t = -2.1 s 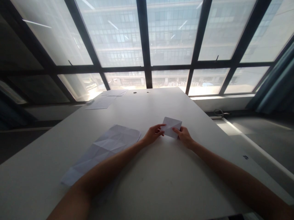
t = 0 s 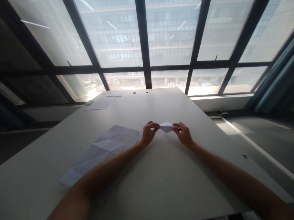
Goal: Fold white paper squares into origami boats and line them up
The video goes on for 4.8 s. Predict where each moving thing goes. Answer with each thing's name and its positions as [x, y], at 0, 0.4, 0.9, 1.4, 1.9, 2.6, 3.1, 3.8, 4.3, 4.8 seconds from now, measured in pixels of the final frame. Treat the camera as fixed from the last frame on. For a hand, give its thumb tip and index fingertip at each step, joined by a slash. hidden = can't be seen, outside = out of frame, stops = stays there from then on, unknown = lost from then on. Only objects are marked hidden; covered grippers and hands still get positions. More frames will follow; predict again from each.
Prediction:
left hand: [161, 126]/[160, 126] [162, 132]/[167, 130] [167, 141]/[170, 131] [165, 140]/[164, 130] [167, 140]/[168, 130] [167, 139]/[167, 130] [167, 139]/[166, 129] [166, 137]/[166, 129] [165, 138]/[163, 127] [167, 140]/[167, 130]
right hand: [173, 128]/[172, 125] [174, 129]/[169, 128] [167, 140]/[167, 130] [170, 139]/[175, 130] [166, 139]/[166, 129] [167, 138]/[169, 129] [168, 136]/[172, 126] [164, 142]/[163, 132] [166, 138]/[168, 129] [170, 135]/[173, 127]

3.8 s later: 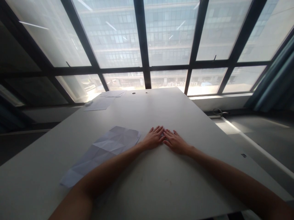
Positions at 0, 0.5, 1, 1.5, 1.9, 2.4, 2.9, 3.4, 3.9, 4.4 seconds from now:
left hand: [166, 137]/[166, 129] [165, 138]/[162, 127] [167, 140]/[167, 130] [165, 138]/[163, 128] [162, 133]/[164, 131] [158, 133]/[159, 135] [156, 136]/[156, 137] [156, 133]/[156, 134] [161, 134]/[164, 126] [163, 136]/[164, 129]
right hand: [164, 141]/[162, 132] [166, 138]/[168, 129] [170, 135]/[173, 127] [168, 136]/[170, 129] [169, 137]/[171, 128] [169, 136]/[171, 128] [169, 136]/[171, 128] [169, 137]/[171, 128] [169, 137]/[171, 128] [167, 139]/[166, 130]

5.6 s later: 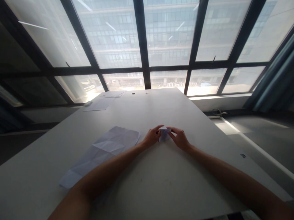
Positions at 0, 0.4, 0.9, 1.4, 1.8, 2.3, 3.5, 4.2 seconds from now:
left hand: [160, 132]/[164, 126] [160, 132]/[165, 129] [159, 133]/[165, 129] [162, 133]/[163, 131] [166, 139]/[168, 130] [166, 143]/[171, 134] [167, 140]/[167, 130] [167, 140]/[169, 135]
right hand: [168, 132]/[166, 128] [168, 133]/[164, 128] [168, 133]/[164, 129] [165, 141]/[162, 132] [165, 140]/[165, 130] [170, 136]/[167, 129] [168, 137]/[165, 129] [167, 138]/[166, 130]

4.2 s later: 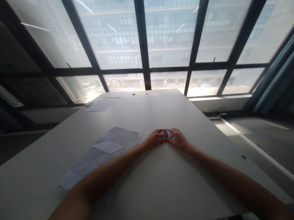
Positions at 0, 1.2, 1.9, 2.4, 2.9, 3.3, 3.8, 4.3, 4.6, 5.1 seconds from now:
white origami paper boat: [168, 134] [165, 142] [166, 138] [165, 128] [165, 127] [161, 129] [164, 134] [165, 135] [163, 134] [162, 132]
left hand: [167, 141]/[169, 136] [166, 134]/[162, 140] [163, 129]/[161, 137] [155, 123]/[157, 126] [155, 123]/[156, 123] [157, 125]/[156, 123] [166, 134]/[165, 131] [165, 134]/[166, 134] [164, 132]/[165, 133] [164, 132]/[164, 132]
right hand: [167, 139]/[166, 130] [167, 134]/[169, 139] [170, 130]/[170, 136] [177, 124]/[176, 126] [178, 124]/[178, 126] [170, 131]/[172, 131] [166, 135]/[170, 141] [166, 135]/[171, 140] [165, 138]/[170, 143] [164, 137]/[165, 140]

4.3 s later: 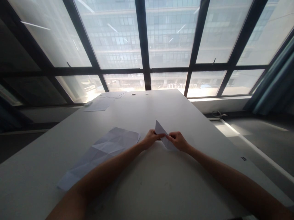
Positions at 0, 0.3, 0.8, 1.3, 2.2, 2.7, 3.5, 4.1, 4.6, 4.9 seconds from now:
white origami paper boat: [164, 136] [163, 134] [162, 133] [162, 135] [162, 130] [162, 129] [161, 129] [159, 128] [170, 125] [162, 126]
left hand: [165, 134]/[165, 135] [164, 133]/[165, 133] [164, 132]/[164, 132] [161, 128]/[161, 129] [163, 131]/[164, 133] [160, 128]/[162, 129] [153, 122]/[153, 123] [149, 121]/[149, 122] [157, 124]/[157, 122] [161, 128]/[160, 123]
right hand: [166, 136]/[171, 141] [165, 138]/[170, 143] [164, 138]/[165, 141] [165, 140]/[168, 144] [164, 140]/[165, 142] [165, 138]/[167, 142] [167, 137]/[168, 143] [169, 132]/[170, 140] [170, 135]/[173, 141] [167, 138]/[170, 143]

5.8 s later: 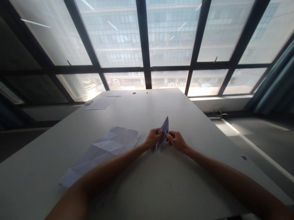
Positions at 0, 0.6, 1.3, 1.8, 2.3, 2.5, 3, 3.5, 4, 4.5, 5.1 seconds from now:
white origami paper boat: [163, 133] [166, 135] [168, 135] [167, 135] [165, 134] [165, 134] [164, 134] [159, 110] [156, 105] stops
left hand: [164, 133]/[166, 135] [164, 135]/[166, 135] [165, 135]/[167, 135] [164, 136]/[164, 138] [159, 132]/[161, 126] [154, 126]/[156, 122] [151, 124]/[152, 119] [148, 120]/[149, 116] [149, 121]/[149, 116] [149, 117]/[151, 116] [124, 134]/[130, 129]
right hand: [167, 135]/[167, 139] [171, 133]/[171, 134] [172, 134]/[171, 130] [170, 134]/[170, 132] [172, 132]/[172, 129] [174, 129]/[174, 131] [165, 133]/[168, 135] [160, 109]/[162, 110] [156, 104]/[158, 105] [158, 98]/[159, 101] [136, 134]/[137, 138]

